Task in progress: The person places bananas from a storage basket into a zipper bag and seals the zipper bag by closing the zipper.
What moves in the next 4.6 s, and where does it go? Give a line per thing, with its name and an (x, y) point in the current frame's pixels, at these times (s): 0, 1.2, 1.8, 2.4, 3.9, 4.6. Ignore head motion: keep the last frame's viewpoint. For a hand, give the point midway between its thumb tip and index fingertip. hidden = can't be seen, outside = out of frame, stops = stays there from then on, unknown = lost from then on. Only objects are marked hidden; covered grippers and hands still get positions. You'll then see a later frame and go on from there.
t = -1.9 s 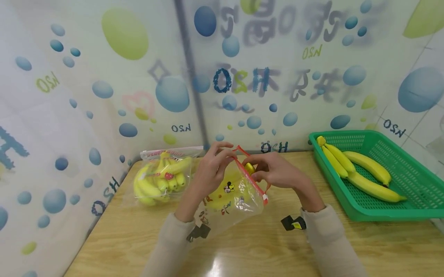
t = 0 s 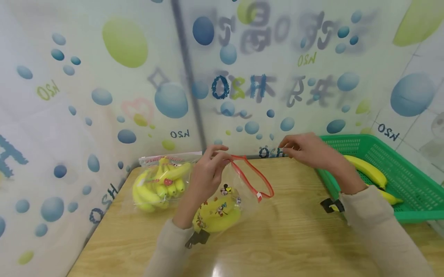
bunch of yellow bananas: hidden (339, 167) (345, 162) (348, 139) (271, 161) (272, 168)
right hand: (278, 150) (323, 148) (339, 142) (345, 115) (284, 139) (283, 143)

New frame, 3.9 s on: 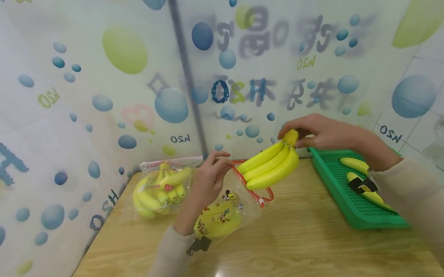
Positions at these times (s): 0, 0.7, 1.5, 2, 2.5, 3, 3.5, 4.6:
bunch of yellow bananas: (272, 165) (272, 172) (258, 180) (248, 185) (244, 186) (240, 188) (232, 192) (221, 203)
right hand: (285, 142) (284, 147) (267, 163) (255, 171) (249, 177) (248, 179) (242, 182) (234, 189)

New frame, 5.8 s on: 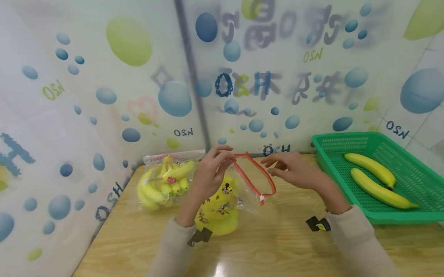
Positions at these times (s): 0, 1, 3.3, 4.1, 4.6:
single yellow banana: (380, 192) (380, 192) (382, 155) (303, 144) (261, 167)
left hand: (231, 161) (220, 162) (223, 160) stops

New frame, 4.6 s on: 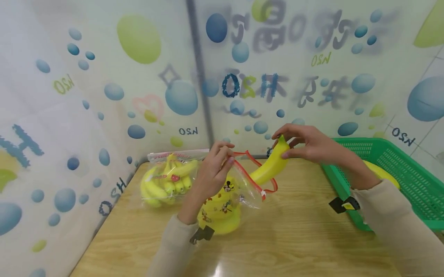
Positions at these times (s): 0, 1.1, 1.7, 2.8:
single yellow banana: (271, 167) (241, 182) (235, 191) (233, 194)
right hand: (273, 148) (245, 171) (236, 183) (240, 188)

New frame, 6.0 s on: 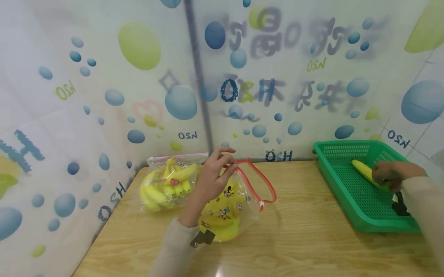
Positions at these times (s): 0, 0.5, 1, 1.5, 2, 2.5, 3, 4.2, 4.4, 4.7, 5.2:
clear cartoon-print bag with red zipper: (230, 201) (230, 201) (230, 201) (230, 201) (230, 200) (228, 199) (228, 199) (228, 199) (227, 199) (227, 196) (240, 192)
single yellow banana: hidden hidden (375, 168) (368, 150) (316, 147) (267, 173) (243, 184) hidden hidden hidden hidden
left hand: (233, 166) (233, 166) (233, 166) (233, 166) (232, 166) (229, 164) (230, 164) (231, 163) (230, 162) (227, 158) (230, 160)

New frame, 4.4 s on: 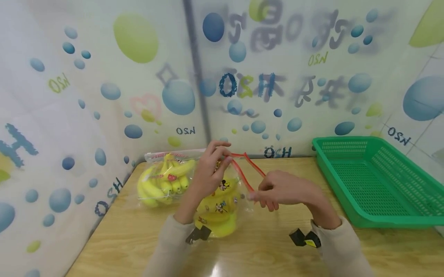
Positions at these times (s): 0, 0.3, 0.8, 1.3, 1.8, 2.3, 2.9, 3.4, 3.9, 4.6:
clear cartoon-print bag with red zipper: (225, 196) (225, 193) (238, 189) (243, 186) (244, 189) (244, 191) (246, 194) (247, 194) (248, 195) (252, 195)
left hand: (228, 159) (225, 154) (227, 157) (243, 170) (275, 167) (273, 163) (264, 161) (265, 160) (258, 160) (263, 159)
right hand: (252, 198) (258, 193) (271, 153) (276, 147) (278, 157) (277, 163) (277, 163) (270, 160) (275, 160) (269, 160)

